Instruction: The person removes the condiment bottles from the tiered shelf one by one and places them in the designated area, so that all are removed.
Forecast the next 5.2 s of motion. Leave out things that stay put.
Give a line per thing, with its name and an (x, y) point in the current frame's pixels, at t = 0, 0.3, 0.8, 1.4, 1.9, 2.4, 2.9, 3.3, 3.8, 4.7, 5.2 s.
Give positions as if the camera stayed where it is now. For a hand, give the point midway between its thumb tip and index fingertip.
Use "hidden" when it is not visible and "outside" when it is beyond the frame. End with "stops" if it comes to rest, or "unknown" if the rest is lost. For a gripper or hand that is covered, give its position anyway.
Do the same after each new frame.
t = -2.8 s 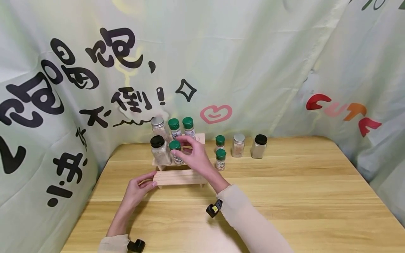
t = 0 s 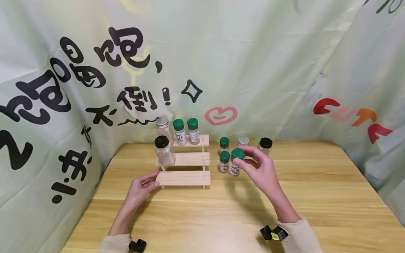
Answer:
small green-capped spice bottle: (236, 162) (245, 160) (248, 161) (247, 163) stops
right hand: (240, 155) (250, 153) (254, 154) (252, 156) (249, 157) (251, 156) (251, 153) (228, 161) (208, 159) (181, 149) (170, 144)

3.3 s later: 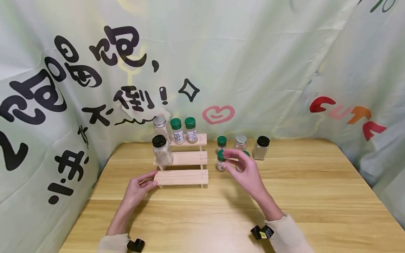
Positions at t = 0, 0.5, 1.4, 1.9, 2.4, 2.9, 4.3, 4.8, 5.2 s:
black-lidded glass jar: (162, 150) (162, 150) (162, 150) (162, 150) (161, 150) (161, 150) (174, 161) (188, 164) (199, 166)
right hand: (226, 159) (206, 158) (178, 148) (167, 144) (162, 142) (161, 142) (173, 153) (187, 156) (200, 159)

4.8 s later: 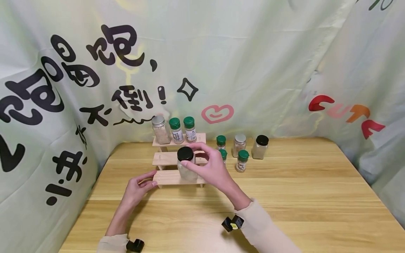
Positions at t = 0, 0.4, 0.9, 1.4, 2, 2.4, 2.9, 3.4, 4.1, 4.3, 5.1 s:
black-lidded glass jar: (187, 164) (198, 166) (219, 165) (241, 164) (263, 161) (268, 159) (267, 162) stops
right hand: (186, 156) (199, 158) (222, 158) (247, 158) (271, 155) (278, 153) (276, 155) (273, 157) (274, 157) (274, 156) (271, 151)

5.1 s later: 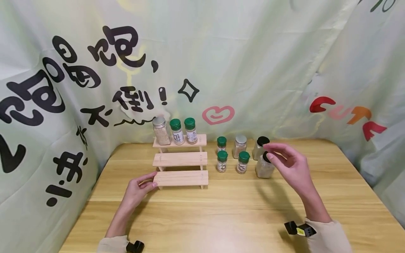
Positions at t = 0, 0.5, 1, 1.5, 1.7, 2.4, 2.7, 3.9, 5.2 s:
green-capped bottle with white label: (191, 131) (191, 131) (191, 131) (191, 131) (191, 131) (191, 131) (191, 131) (209, 144) (226, 171)
right hand: (272, 152) (251, 147) (228, 140) (213, 130) (208, 126) (192, 121) (191, 123) (209, 137) (228, 166)

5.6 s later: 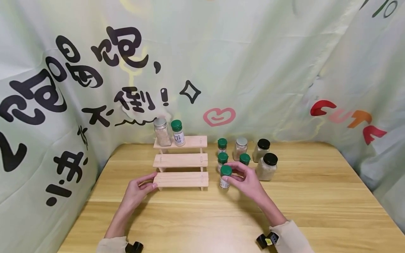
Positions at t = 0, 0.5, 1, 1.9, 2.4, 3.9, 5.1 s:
green-capped bottle with white label: (178, 133) (178, 133) (178, 133) (178, 133) (178, 133) (178, 133) (201, 148)
right hand: (227, 173) (226, 176) (226, 176) (209, 150) (194, 134) (178, 124) (202, 139)

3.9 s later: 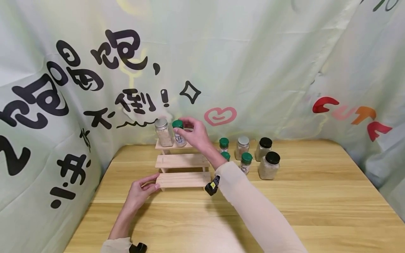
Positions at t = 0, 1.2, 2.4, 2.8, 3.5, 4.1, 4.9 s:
green-capped bottle with white label: (179, 134) (202, 148) (246, 171) (249, 175) (249, 181) stops
right hand: (179, 125) (202, 139) (250, 165) (254, 169) (253, 177) (254, 175) (236, 165)

